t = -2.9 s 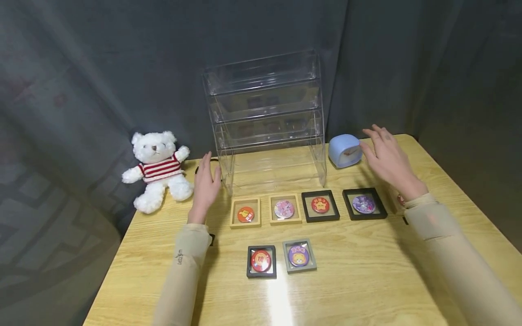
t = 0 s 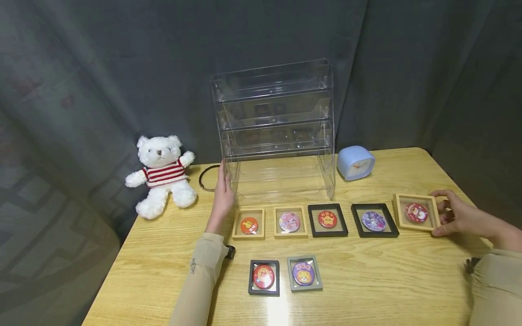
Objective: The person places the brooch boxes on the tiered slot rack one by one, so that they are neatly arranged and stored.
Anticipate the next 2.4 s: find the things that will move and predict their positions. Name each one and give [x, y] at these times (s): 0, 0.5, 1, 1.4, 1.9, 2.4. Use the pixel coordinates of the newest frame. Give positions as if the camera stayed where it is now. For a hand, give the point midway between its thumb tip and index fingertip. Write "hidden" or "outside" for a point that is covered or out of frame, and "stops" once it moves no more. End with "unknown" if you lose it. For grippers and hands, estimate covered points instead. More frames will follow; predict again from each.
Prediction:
yellow brooch box with dark red badge: [417, 212] [415, 208] [413, 205] [414, 195] [396, 149] [341, 106]
right hand: [437, 216] [433, 212] [431, 205] [437, 190] [423, 142] [364, 95]

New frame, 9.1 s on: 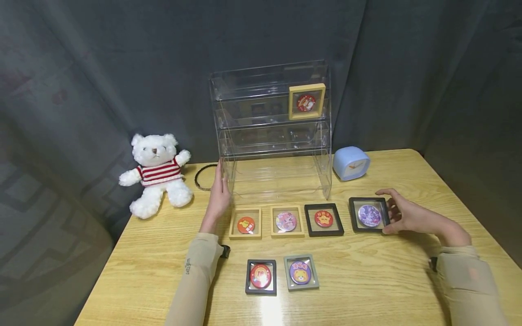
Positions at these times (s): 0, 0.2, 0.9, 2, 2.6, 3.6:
black brooch box with purple badge: [369, 215] [370, 215] [374, 213] [370, 198] [359, 171] [322, 121]
right hand: [385, 214] [385, 214] [388, 209] [391, 188] [383, 163] [345, 109]

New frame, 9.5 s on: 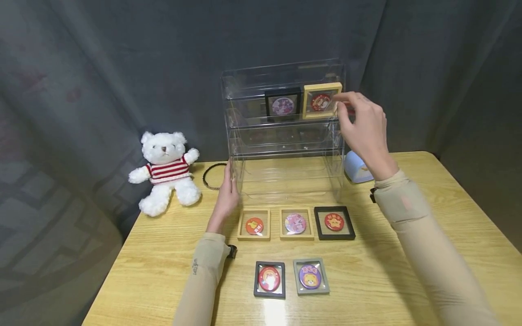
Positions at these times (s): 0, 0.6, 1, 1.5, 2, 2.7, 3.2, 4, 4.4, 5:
black brooch box with red and yellow star badge: [334, 223] [334, 223] [334, 223] [334, 223] [334, 223] [334, 223] [335, 219] [339, 221] [336, 214] [315, 182]
right hand: [340, 97] [354, 139] [360, 170] [354, 202] [351, 218] [350, 225] [351, 221] [349, 209] [349, 203] [333, 172]

